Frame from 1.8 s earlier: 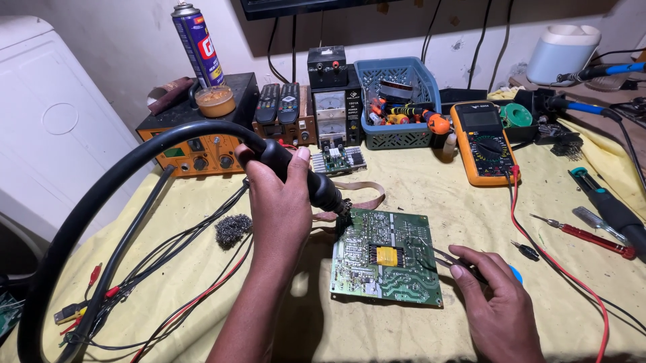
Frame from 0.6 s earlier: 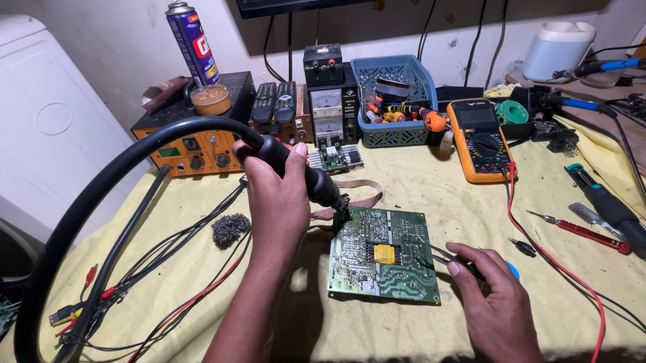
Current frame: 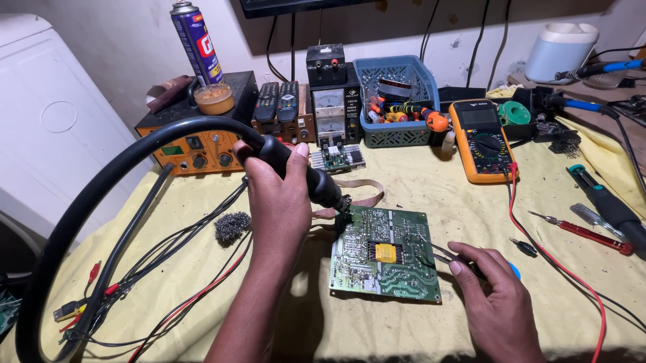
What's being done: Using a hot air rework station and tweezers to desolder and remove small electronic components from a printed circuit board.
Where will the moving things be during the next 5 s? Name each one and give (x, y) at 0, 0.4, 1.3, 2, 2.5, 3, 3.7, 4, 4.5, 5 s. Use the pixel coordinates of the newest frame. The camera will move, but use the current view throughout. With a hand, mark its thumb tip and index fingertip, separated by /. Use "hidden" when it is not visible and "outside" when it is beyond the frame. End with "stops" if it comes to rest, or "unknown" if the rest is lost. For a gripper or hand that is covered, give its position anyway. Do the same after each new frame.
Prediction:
black hot air gun with hose: (294, 169) (296, 169) (294, 168) (293, 169) (284, 175) (282, 175) (283, 176) (283, 177) (280, 177) (274, 179)
curved metal tweezers: (455, 258) (455, 258) (455, 259) (473, 237) (487, 255) (483, 260) (482, 259) (483, 258) (465, 241) (397, 224)
tiny black electronic component: hidden hidden hidden (456, 261) (456, 261) (455, 260) (455, 259) (457, 258) (434, 240) hidden
left hand: (297, 147)/(269, 147) (300, 145)/(276, 146) (298, 145)/(268, 141) (295, 147)/(266, 146) (286, 151)/(258, 150) (284, 151)/(255, 152) (285, 153)/(253, 153) (286, 153)/(251, 152) (280, 152)/(253, 154) (273, 156)/(240, 153)
right hand: (455, 265)/(450, 247) (455, 266)/(448, 247) (455, 265)/(449, 248) (473, 251)/(472, 229) (504, 258)/(493, 255) (501, 264)/(489, 257) (500, 262)/(488, 256) (501, 262)/(488, 256) (476, 246)/(466, 242) (403, 227)/(395, 221)

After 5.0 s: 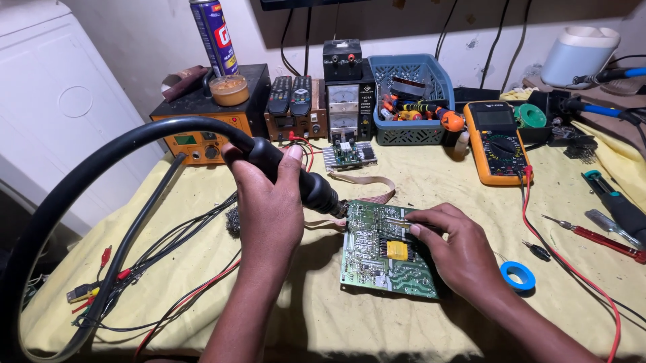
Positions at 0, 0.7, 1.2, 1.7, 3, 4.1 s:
black hot air gun with hose: (289, 172) (300, 176) (303, 180) (301, 179) (293, 174) (289, 175)
curved metal tweezers: (408, 223) (399, 223) (399, 222) (400, 223) (403, 225) (394, 226)
left hand: (290, 149)/(256, 145) (304, 156)/(253, 148) (303, 163)/(258, 154) (304, 159)/(256, 152) (297, 156)/(252, 146) (295, 151)/(259, 147)
right hand: (414, 227)/(405, 220) (406, 226)/(396, 215) (405, 227)/(395, 216) (405, 226)/(396, 215) (409, 228)/(399, 217) (399, 229)/(391, 222)

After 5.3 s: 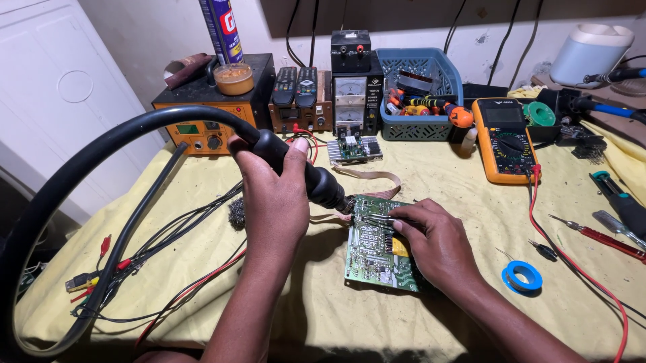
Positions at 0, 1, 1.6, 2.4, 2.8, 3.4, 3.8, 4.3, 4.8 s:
left hand: (298, 144)/(252, 132) (299, 143)/(255, 132) (298, 144)/(255, 133) (298, 142)/(264, 140) stops

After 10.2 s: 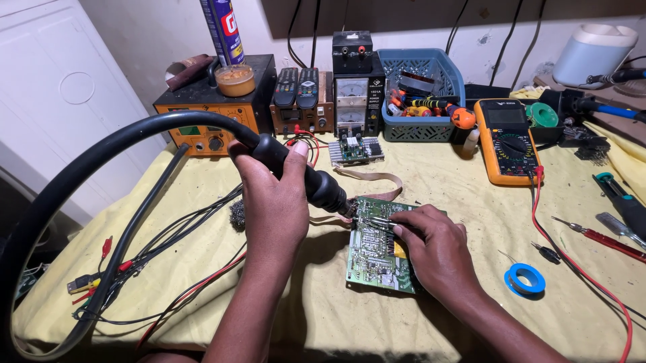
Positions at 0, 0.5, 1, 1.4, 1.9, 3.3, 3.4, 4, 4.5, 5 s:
left hand: (296, 144)/(264, 145) (297, 145)/(270, 150) (298, 149)/(252, 139) stops
right hand: (398, 227)/(391, 220) (398, 227)/(391, 220) (406, 220)/(394, 208) (405, 219)/(391, 206) (402, 222)/(386, 206) (399, 223)/(384, 207) (401, 222)/(385, 207) (400, 233)/(388, 213) stops

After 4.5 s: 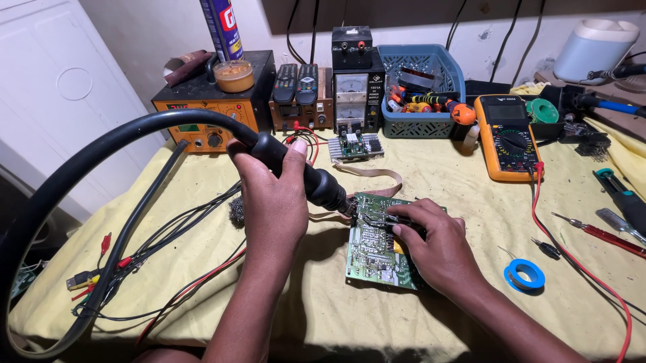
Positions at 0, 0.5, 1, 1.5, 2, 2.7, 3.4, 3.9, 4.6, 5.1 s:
black hot air gun with hose: (293, 165) (292, 166) (294, 165) (297, 163) (307, 164) (316, 164) stops
curved metal tweezers: (392, 223) (391, 222) (392, 222) (399, 224) (468, 240) (483, 249) stops
left hand: (296, 148)/(250, 140) (297, 145)/(250, 137) (299, 144)/(252, 136) (302, 140)/(267, 137) (314, 140)/(278, 133) (324, 140)/(286, 130) (328, 137)/(289, 128) (326, 136)/(284, 126) stops
right hand: (399, 228)/(386, 209) (398, 227)/(386, 209) (398, 227)/(386, 208) (405, 227)/(396, 214) (467, 249)/(459, 229) (493, 265)/(483, 242) stops

